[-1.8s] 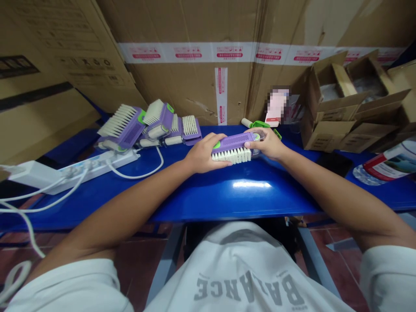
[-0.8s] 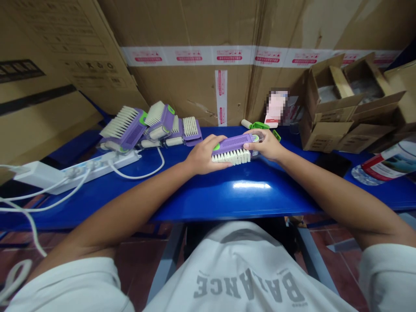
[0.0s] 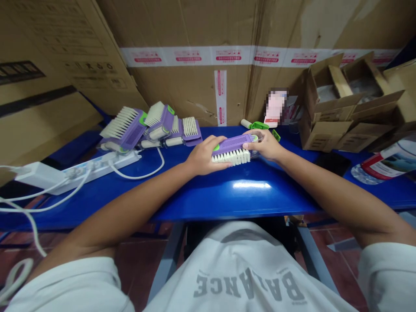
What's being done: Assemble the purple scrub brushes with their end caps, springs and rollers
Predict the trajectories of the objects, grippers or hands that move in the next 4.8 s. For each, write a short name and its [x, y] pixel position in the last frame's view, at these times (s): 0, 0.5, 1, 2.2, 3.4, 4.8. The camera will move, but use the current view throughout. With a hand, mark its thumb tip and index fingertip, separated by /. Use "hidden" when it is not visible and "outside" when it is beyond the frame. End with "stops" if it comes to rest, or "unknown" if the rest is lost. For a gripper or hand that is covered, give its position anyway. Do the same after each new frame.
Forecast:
left hand: [230, 165]/[227, 140] [231, 168]/[229, 141] [229, 163]/[226, 138] [227, 162]/[224, 136] stops
right hand: [239, 148]/[241, 139] [238, 150]/[240, 141] [246, 136]/[244, 134] [243, 153]/[241, 139] [244, 149]/[240, 131] [241, 162]/[240, 135]

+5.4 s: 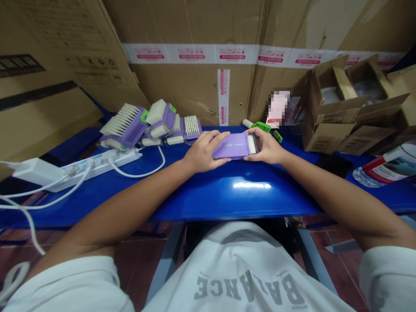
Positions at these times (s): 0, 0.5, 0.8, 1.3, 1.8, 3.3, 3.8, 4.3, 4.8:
left hand: [228, 159]/[229, 134] [228, 159]/[230, 132] [227, 158]/[229, 133] [229, 167]/[226, 125] [220, 139]/[218, 124] [220, 158]/[220, 132] stops
right hand: [243, 163]/[242, 136] [243, 162]/[242, 134] [243, 160]/[243, 132] [250, 128]/[245, 136] [246, 138]/[243, 136] [247, 152]/[238, 138] stops

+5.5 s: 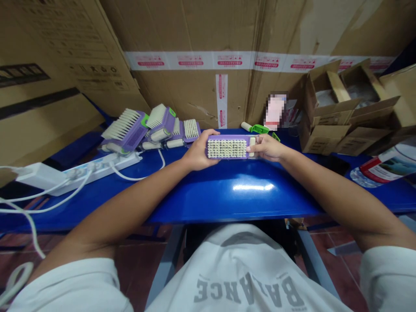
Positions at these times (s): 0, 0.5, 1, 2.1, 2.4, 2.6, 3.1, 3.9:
left hand: [219, 160]/[219, 135] [219, 160]/[219, 135] [219, 159]/[219, 135] [219, 160]/[220, 137] [222, 160]/[220, 133] [222, 168]/[219, 125] [227, 166]/[230, 145] [225, 167]/[228, 141]
right hand: [245, 153]/[237, 143] [244, 153]/[236, 142] [244, 153]/[236, 143] [243, 154]/[239, 146] [244, 154]/[241, 137] [245, 150]/[245, 134] [245, 158]/[239, 137] [243, 169]/[240, 140]

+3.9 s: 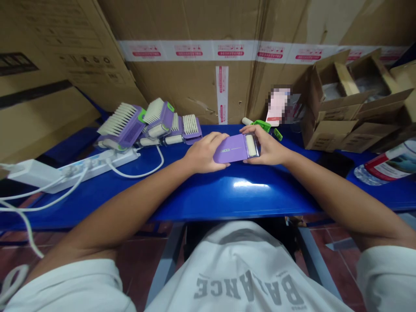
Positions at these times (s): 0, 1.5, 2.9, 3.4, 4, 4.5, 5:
right hand: [244, 167]/[242, 136] [243, 166]/[236, 140] [248, 140]/[240, 117] [234, 146]/[240, 147] [237, 151]/[245, 151] [239, 148]/[240, 145] [241, 166]/[238, 140]

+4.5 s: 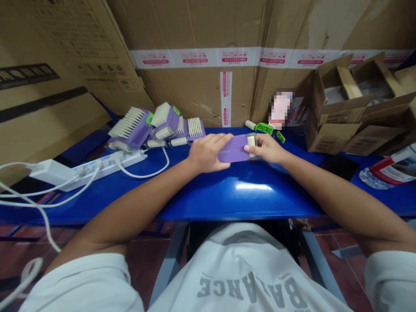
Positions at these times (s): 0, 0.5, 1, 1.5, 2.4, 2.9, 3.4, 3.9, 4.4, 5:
purple scrub brush with white bristles: [233, 148] [235, 152] [232, 157] [232, 157] [231, 154] [233, 148] [234, 141] [249, 173] [223, 162] [221, 152]
left hand: [227, 162]/[232, 136] [229, 169]/[232, 141] [229, 170]/[233, 146] [228, 170]/[233, 147] [227, 168]/[230, 141] [228, 164]/[232, 135] [228, 157]/[229, 129] [242, 190]/[249, 164] [239, 183]/[255, 176] [222, 170]/[225, 155]
right hand: [242, 150]/[243, 147] [244, 168]/[241, 142] [244, 168]/[240, 146] [245, 168]/[240, 147] [243, 169]/[241, 143] [354, 99]/[338, 55] [280, 100]/[260, 101] [250, 158]/[232, 154] [248, 162]/[235, 154] [244, 154]/[243, 151]

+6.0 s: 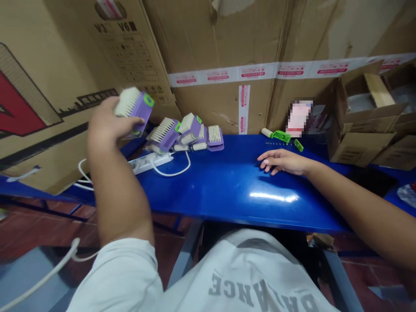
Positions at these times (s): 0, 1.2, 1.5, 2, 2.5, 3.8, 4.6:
purple scrub brush with white bristles: [133, 111] [153, 126] stops
purple scrub brush with white bristles: [214, 137] [214, 137] [214, 137] [214, 137] [214, 137] [247, 179] [237, 164]
left hand: [152, 120]/[127, 99] [171, 121]/[161, 115] [149, 117]/[142, 109] [176, 123]/[157, 104] [225, 156]/[214, 129] [233, 177]/[241, 155] [230, 161]/[234, 149]
right hand: [261, 164]/[258, 161] [260, 166]/[257, 162] [260, 166]/[257, 163] [260, 167]/[257, 163] [260, 167]/[257, 163] [266, 202]/[245, 161] [250, 185]/[242, 167]

